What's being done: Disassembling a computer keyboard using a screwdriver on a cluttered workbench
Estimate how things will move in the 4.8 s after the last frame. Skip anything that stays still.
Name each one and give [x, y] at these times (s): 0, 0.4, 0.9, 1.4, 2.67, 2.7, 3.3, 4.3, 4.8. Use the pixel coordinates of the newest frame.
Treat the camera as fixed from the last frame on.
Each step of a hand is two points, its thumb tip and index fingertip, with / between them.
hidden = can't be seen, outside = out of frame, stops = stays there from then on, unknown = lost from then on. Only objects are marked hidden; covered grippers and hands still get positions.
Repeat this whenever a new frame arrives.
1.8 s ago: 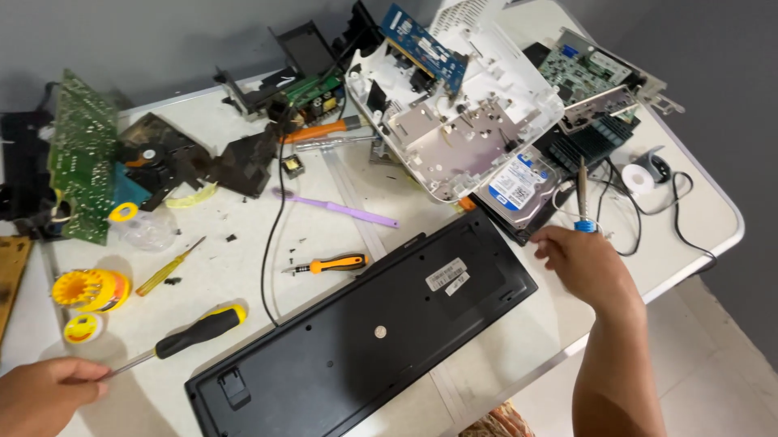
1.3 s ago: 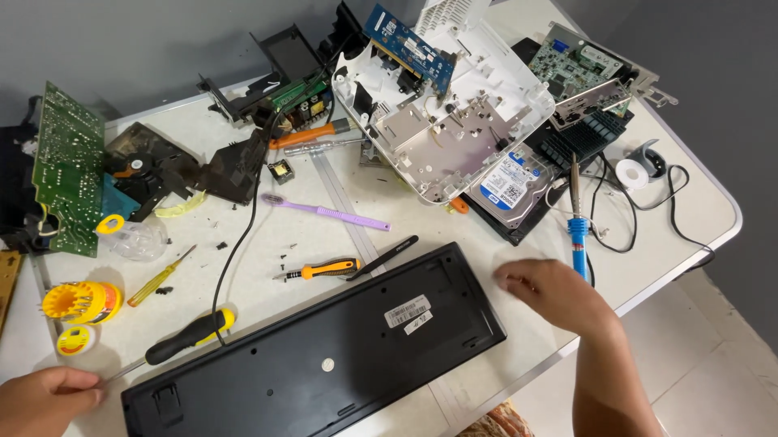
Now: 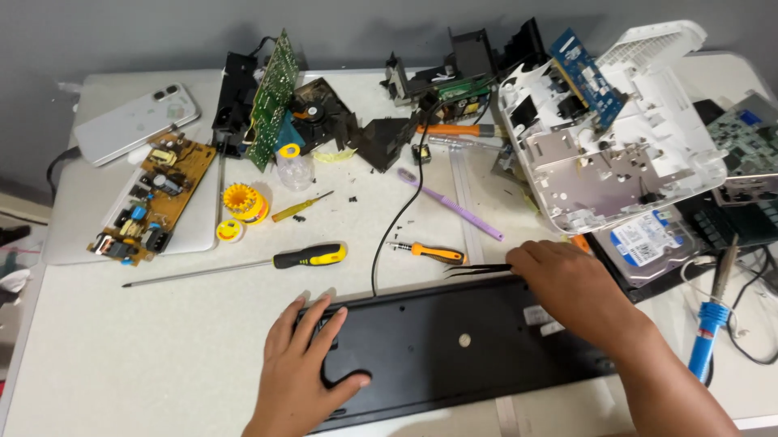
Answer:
black curved tweezers: [481, 268] [461, 329] [439, 339] [439, 338] [433, 337] [433, 337] [431, 336] [439, 333] [437, 332]
left hand: [368, 376]/[344, 312] [403, 369]/[383, 302] [427, 370]/[424, 292] [426, 355]/[424, 291] stops
right hand: [522, 275]/[521, 272] [476, 331]/[462, 318] [489, 333]/[447, 330] [498, 328]/[447, 327] [480, 324]/[443, 326] [478, 324]/[443, 326] [477, 328]/[443, 327] [474, 335]/[449, 327] [472, 336]/[449, 328]

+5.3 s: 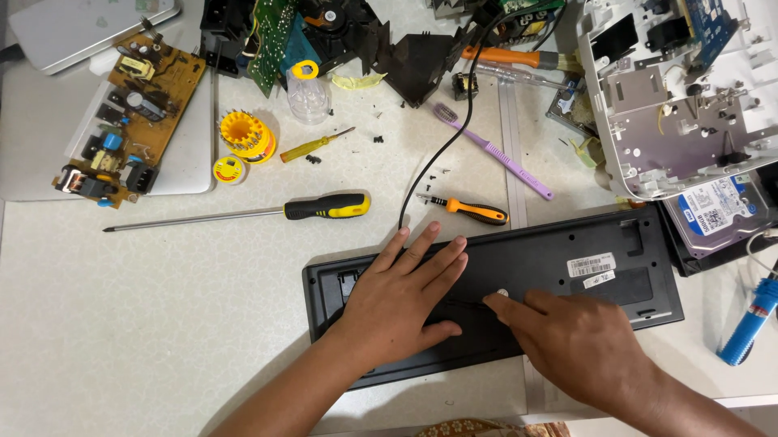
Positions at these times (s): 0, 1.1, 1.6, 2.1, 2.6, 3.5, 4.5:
black computer keyboard: [492, 296] [492, 296] [492, 296] [492, 296] [492, 296] [492, 300] [581, 287]
black curved tweezers: [475, 302] [464, 301] [462, 295] [461, 298] [474, 283] [578, 220] hidden
left hand: [460, 329]/[463, 259] [459, 331]/[464, 259] [461, 330]/[465, 257] [460, 332]/[462, 255] [462, 334]/[449, 241] [360, 380]/[342, 265] [450, 365]/[436, 254]
right hand: [510, 322]/[491, 299] [481, 306]/[488, 300] [475, 293]/[502, 303] [477, 296]/[487, 305] [486, 279]/[500, 296] [571, 226]/[588, 216] [667, 191]/[701, 189]

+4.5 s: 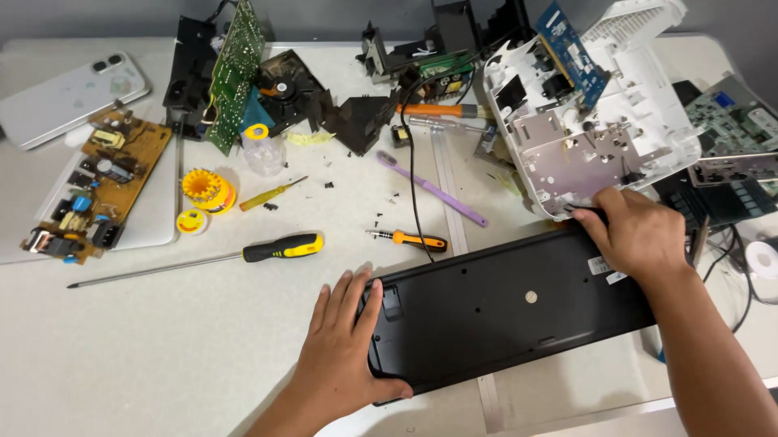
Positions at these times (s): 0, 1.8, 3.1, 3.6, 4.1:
black computer keyboard: [520, 303] [470, 306] stops
long screwdriver with yellow and black handle: [213, 261] [522, 267] [416, 311] [382, 358] [430, 362]
left hand: [413, 393]/[380, 282] [358, 340]/[360, 277] [363, 339]/[364, 285] [350, 313]/[358, 273] [348, 308]/[357, 281]
right hand: [579, 212]/[607, 208] [602, 237]/[564, 260] [344, 346]/[355, 256] [232, 371]/[232, 352] [264, 362]/[244, 343]

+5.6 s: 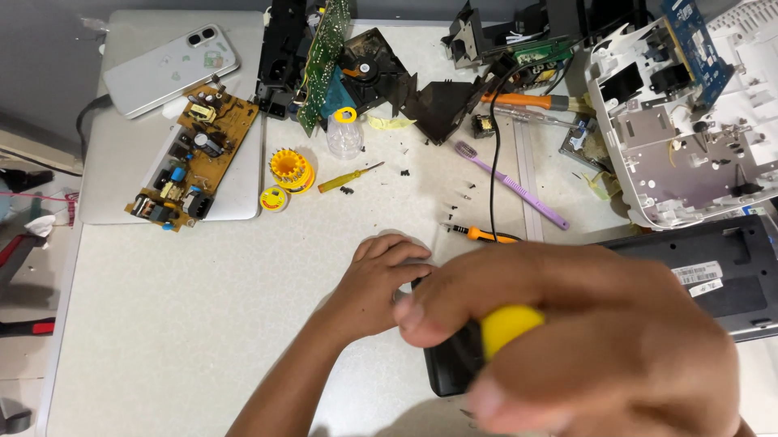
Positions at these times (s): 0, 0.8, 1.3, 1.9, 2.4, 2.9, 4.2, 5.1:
long screwdriver with yellow and black handle: [492, 334] [497, 323] [480, 273] [476, 324] [480, 342] [486, 328] [505, 306] [566, 354]
left hand: [421, 299]/[433, 277] [426, 316]/[434, 276] [452, 283]/[462, 274] [471, 360]/[486, 278] [488, 321]/[470, 297] [509, 311]/[483, 278] [498, 323]/[511, 265] [547, 346]/[545, 300]
right hand: [582, 358]/[519, 370] [565, 344]/[488, 299] [515, 339]/[520, 266] [584, 410]/[505, 343] outside/[469, 413] [555, 394]/[497, 328] outside/[525, 344] outside/[627, 358]

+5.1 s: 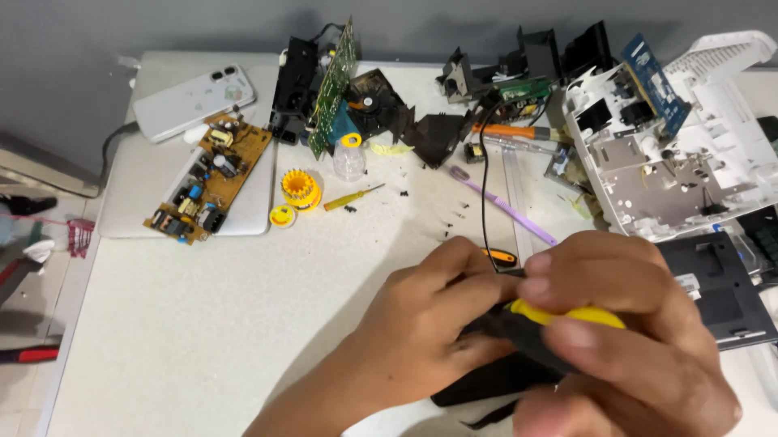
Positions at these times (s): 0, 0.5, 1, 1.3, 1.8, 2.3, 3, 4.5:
long screwdriver with yellow and black handle: [529, 328] [526, 298] [515, 315] [502, 306] [545, 299] [550, 277] [535, 279] [526, 284]
left hand: [517, 331]/[515, 291] [472, 308]/[479, 301] [481, 313]/[463, 301] [446, 305]/[449, 313] [473, 314]/[460, 290] [441, 299]/[438, 310] [442, 305]/[427, 293] [443, 302]/[428, 292]
right hand: [556, 411]/[565, 313] [552, 362]/[631, 263] [491, 342]/[523, 256] [501, 325]/[507, 249] [494, 319]/[486, 225] [521, 298]/[543, 193] [513, 311]/[546, 196] [518, 295]/[541, 204]

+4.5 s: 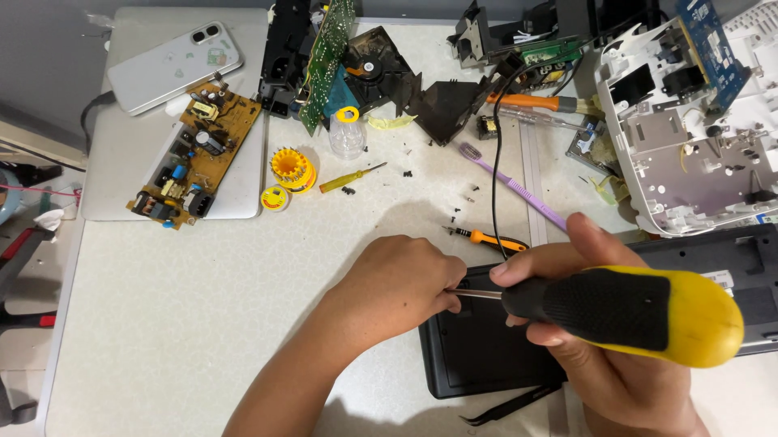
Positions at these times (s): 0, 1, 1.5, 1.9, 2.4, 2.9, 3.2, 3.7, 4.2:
long screwdriver with yellow and black handle: [553, 301] [457, 143] [336, 234] [304, 260] [289, 249] [271, 263] stops
black curved tweezers: [512, 405] [512, 405] [506, 371] [502, 348] [499, 325] [465, 301] [455, 298] hidden hidden
left hand: [454, 304]/[438, 293] [416, 257]/[390, 255] [285, 306]/[284, 313] [259, 324]/[258, 322] [244, 315]/[225, 291] [449, 334]/[427, 258] [447, 335]/[430, 264] [448, 335]/[430, 267] [447, 336]/[429, 279]
right hand: [546, 326]/[583, 218] [610, 353]/[631, 273] unknown

